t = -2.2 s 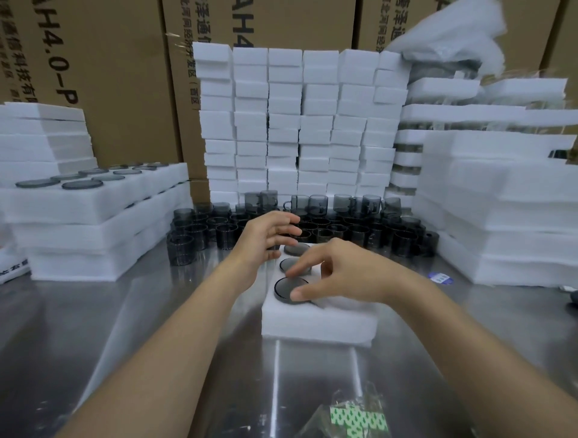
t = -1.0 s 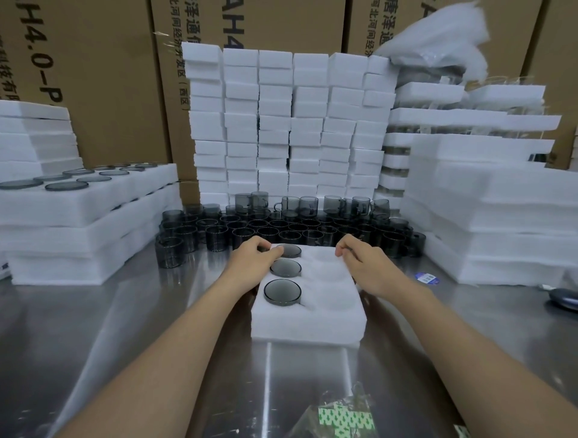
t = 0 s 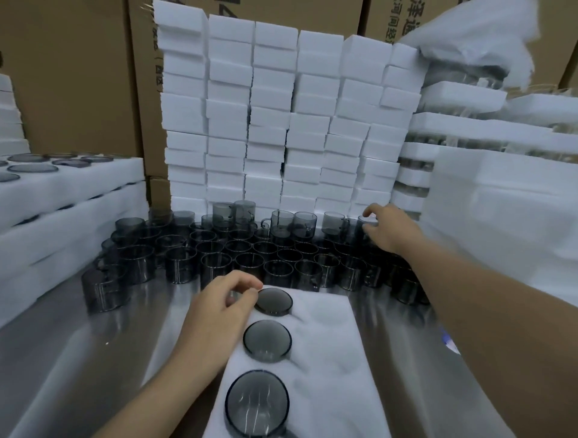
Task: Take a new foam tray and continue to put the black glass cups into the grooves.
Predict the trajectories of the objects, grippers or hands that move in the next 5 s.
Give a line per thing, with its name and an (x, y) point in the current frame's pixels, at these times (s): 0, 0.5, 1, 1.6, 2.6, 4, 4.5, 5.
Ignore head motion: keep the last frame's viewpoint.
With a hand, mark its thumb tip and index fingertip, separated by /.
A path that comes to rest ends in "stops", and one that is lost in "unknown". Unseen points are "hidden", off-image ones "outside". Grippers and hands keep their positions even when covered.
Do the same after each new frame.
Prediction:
black glass cup: hidden hidden hidden hidden (418, 291) (418, 319) (322, 288) (314, 278)
black glass cup: (397, 239) (390, 231) (387, 229) (376, 228) (396, 296) hidden hidden hidden
black glass cup: (366, 229) (367, 230) (366, 229) (361, 229) (366, 237) (375, 311) hidden hidden
left hand: (253, 288)/(263, 288) (254, 288)/(262, 282) (252, 289)/(261, 283) (253, 289)/(262, 282) (272, 298)/(274, 279) (263, 295)/(266, 282) (288, 306)/(308, 250) (327, 314)/(307, 261)
right hand: (367, 223)/(366, 214) (366, 218)/(368, 216) (360, 221)/(376, 227) (368, 225)/(378, 223) (370, 253)/(377, 251) (420, 328)/(428, 335) (338, 320)/(328, 307) (356, 309)/(353, 288)

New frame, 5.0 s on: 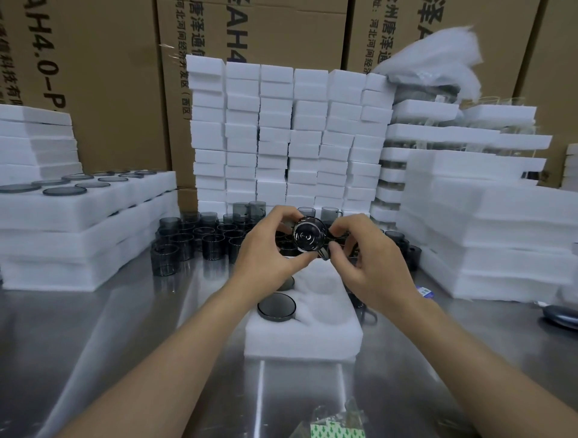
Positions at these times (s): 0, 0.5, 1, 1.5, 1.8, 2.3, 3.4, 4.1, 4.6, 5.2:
black glass cup: (310, 236) (308, 227) (307, 230) (327, 234) (331, 229) (332, 221) (319, 229) (321, 230) (330, 228) (317, 221)
left hand: (317, 252)/(303, 220) (314, 246)/(302, 211) (312, 246)/(313, 209) (326, 252)/(317, 207) (324, 248)/(320, 213) (315, 238)/(316, 211) (296, 212)/(302, 211) (305, 223)/(309, 214) (320, 224)/(321, 223) (300, 223)/(326, 227)
right hand: (334, 246)/(331, 234) (320, 255)/(326, 251) (317, 263)/(310, 261) (326, 253)/(330, 212) (325, 245)/(339, 210) (328, 240)/(343, 198) (322, 235)/(330, 218) (321, 250)/(333, 215) (332, 246)/(337, 202) (321, 248)/(330, 217)

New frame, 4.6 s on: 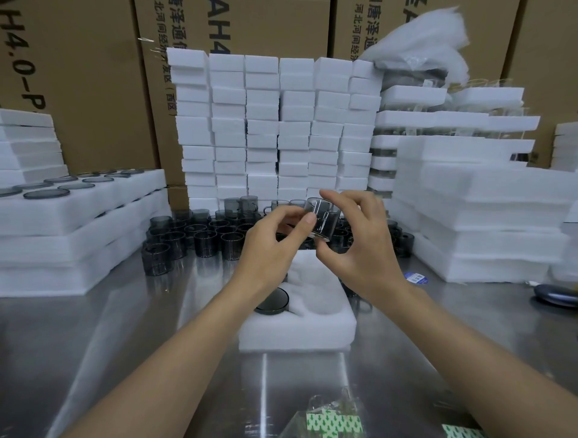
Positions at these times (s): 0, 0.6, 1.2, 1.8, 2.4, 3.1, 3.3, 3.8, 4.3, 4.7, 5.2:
white foam tray with six grooves: (298, 304) (298, 304) (298, 304) (298, 304) (298, 302) (295, 328) (296, 328) (295, 327) (295, 328) (295, 327) (295, 318)
black glass cup: (321, 219) (307, 212) (321, 229) (314, 234) (327, 234) (313, 260) (317, 262) (316, 264) (313, 271) (308, 268) (308, 268)
left hand: (310, 215)/(311, 214) (289, 215)/(316, 218) (299, 219)/(301, 213) (292, 229)/(289, 225) (279, 256)/(275, 240) (280, 277)/(284, 263) (280, 277)/(283, 264) (281, 276)/(283, 261) (280, 276)/(285, 262) (278, 274)/(282, 259) (276, 268)/(283, 253)
right hand: (322, 236)/(326, 192) (312, 238)/(319, 207) (305, 246)/(316, 211) (306, 239)/(316, 215) (315, 241)/(331, 210) (300, 269)/(318, 246) (303, 272)/(321, 250) (306, 270)/(310, 249) (305, 276)/(309, 267) (355, 252)/(353, 259) (343, 267)/(350, 274)

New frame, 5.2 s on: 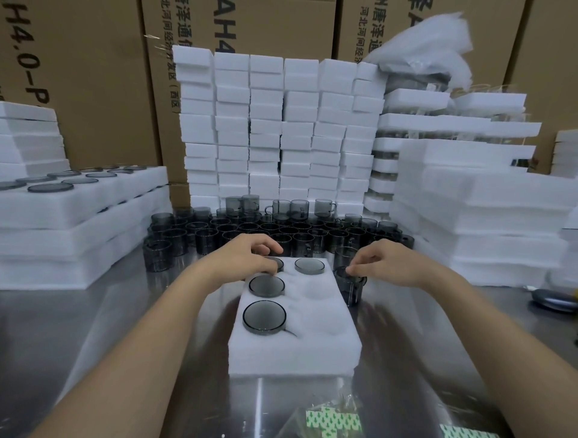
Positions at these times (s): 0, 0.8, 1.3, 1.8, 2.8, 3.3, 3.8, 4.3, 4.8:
black glass cup: (350, 285) (354, 291) (345, 226) (318, 211) (315, 208) (314, 209) (323, 215) (310, 215) (311, 219)
left hand: (277, 267)/(284, 252) (282, 262)/(286, 251) (296, 250)/(302, 224) (304, 229)/(299, 192) (287, 201)/(285, 233) (284, 202)/(286, 217) (302, 228)/(304, 195) (316, 238)/(309, 195) (309, 242)/(303, 205)
right hand: (344, 268)/(350, 274) (346, 278)/(343, 268) (342, 247)/(344, 211) (313, 230)/(327, 188) (316, 219)/(329, 198) (339, 196)/(319, 216) (329, 208)/(329, 206) (315, 235)/(321, 195) (324, 240)/(322, 201)

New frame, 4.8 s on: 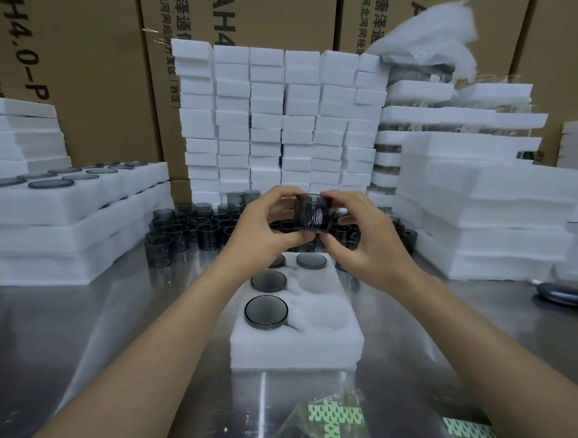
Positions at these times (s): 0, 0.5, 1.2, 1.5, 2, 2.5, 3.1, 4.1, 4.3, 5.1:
black glass cup: (312, 213) (310, 221) (315, 237) (308, 256) (313, 270) (315, 267) (317, 272) (317, 282) stops
black glass cup: hidden hidden hidden hidden hidden hidden hidden (348, 257) (347, 256) (301, 222)
left hand: (310, 236)/(304, 199) (309, 215)/(311, 201) (296, 230)/(307, 223) (290, 254)/(296, 253) (293, 264)/(293, 260) (294, 264)/(293, 258) (288, 265)/(298, 261) (276, 239)/(283, 245) (276, 239)/(282, 245) (308, 240)/(297, 200)
right hand: (326, 234)/(323, 195) (312, 242)/(318, 192) (307, 257)/(305, 212) (298, 272)/(287, 236) (309, 282)/(289, 258) (308, 280)/(293, 251) (313, 289)/(299, 262) (353, 252)/(367, 261) (354, 257)/(367, 268) (324, 232)/(322, 229)

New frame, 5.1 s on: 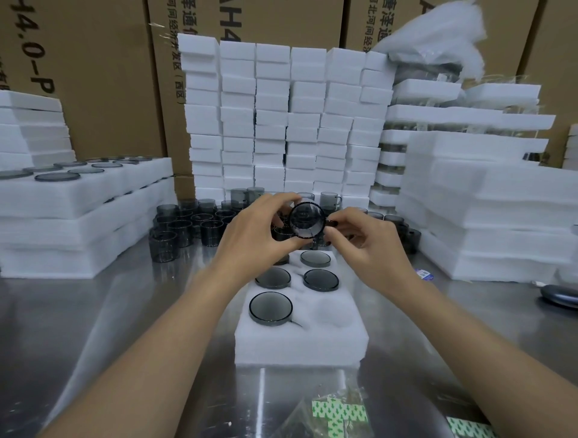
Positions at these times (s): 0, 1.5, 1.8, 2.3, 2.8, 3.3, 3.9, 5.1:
black glass cup: (307, 219) (319, 223) (329, 213) (327, 216) (326, 218) (327, 217) (328, 209) (311, 216)
left hand: (313, 238)/(303, 197) (293, 206)/(302, 211) (301, 205)/(311, 203) (300, 206)/(311, 203) (303, 207)/(309, 204) (305, 208)/(308, 206) (306, 198)/(305, 199) (289, 202)/(296, 210)
right hand: (329, 230)/(327, 227) (313, 237)/(328, 193) (320, 237)/(334, 193) (323, 237)/(332, 198) (319, 237)/(329, 199) (319, 238)/(330, 196) (319, 232)/(336, 185) (318, 230)/(316, 216)

